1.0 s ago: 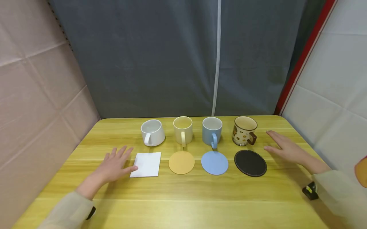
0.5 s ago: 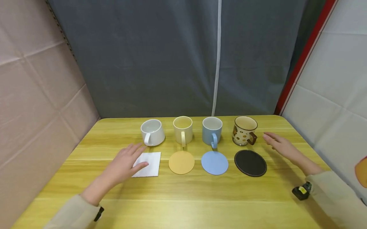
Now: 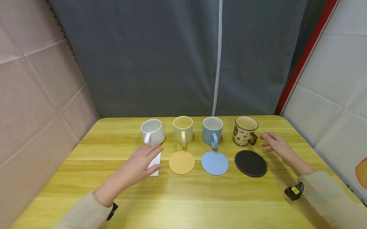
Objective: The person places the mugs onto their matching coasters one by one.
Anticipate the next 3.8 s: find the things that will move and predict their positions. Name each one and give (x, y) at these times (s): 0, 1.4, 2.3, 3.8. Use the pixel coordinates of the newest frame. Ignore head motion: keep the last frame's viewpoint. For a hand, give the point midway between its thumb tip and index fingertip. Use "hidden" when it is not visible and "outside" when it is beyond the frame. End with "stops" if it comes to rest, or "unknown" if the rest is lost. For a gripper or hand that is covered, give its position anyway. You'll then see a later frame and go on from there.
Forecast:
left hand: (162, 159) (208, 164) (226, 165) (250, 187)
right hand: (264, 133) (254, 135) (251, 136) (251, 137)

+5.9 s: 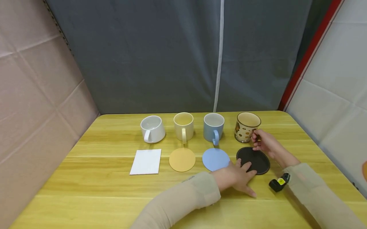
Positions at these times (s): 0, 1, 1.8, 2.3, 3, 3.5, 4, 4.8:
cream mug with brown bear pattern: (247, 128) (247, 128) (252, 130) (255, 134) (257, 137) (258, 140) (259, 142) (259, 145)
right hand: (255, 135) (258, 133) (266, 136) (271, 141) (277, 145) (278, 148) (279, 151) (281, 154)

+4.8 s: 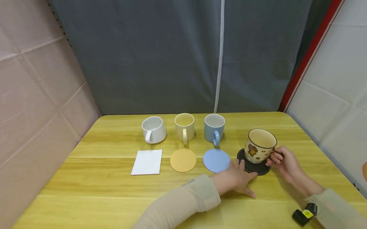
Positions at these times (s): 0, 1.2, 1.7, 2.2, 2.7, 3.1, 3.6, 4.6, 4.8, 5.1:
left hand: (260, 187) (259, 187) (256, 185) (242, 179) unknown
right hand: (281, 155) (282, 158) (277, 157) (282, 148) (286, 130) (262, 127) (230, 133) (215, 136) stops

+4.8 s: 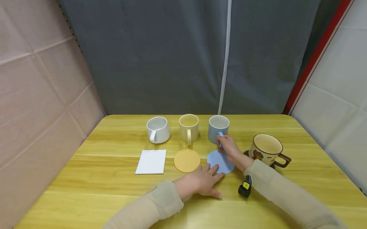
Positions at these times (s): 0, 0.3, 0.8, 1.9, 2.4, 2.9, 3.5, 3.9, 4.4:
blue mug: (218, 130) (219, 130) (218, 130) (218, 132) (218, 135) (218, 137) (218, 141) (219, 143) (220, 145)
right hand: (218, 138) (218, 137) (221, 139) (226, 141) (228, 143) (228, 146) (230, 150) (231, 153) (233, 155)

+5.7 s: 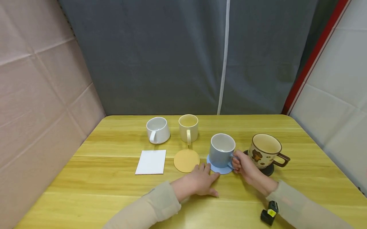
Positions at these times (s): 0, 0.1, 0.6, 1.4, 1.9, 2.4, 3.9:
right hand: (237, 161) (237, 162) (238, 162) (233, 161) (233, 159) (201, 175) (189, 183)

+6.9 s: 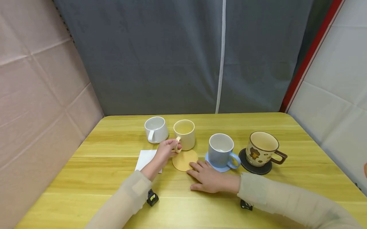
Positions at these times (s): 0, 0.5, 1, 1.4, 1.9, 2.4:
pale yellow mug: (184, 135) (184, 138) (184, 141) (183, 143) (182, 144) (183, 146)
left hand: (179, 142) (178, 146) (177, 150) (175, 152) (174, 154) (176, 156)

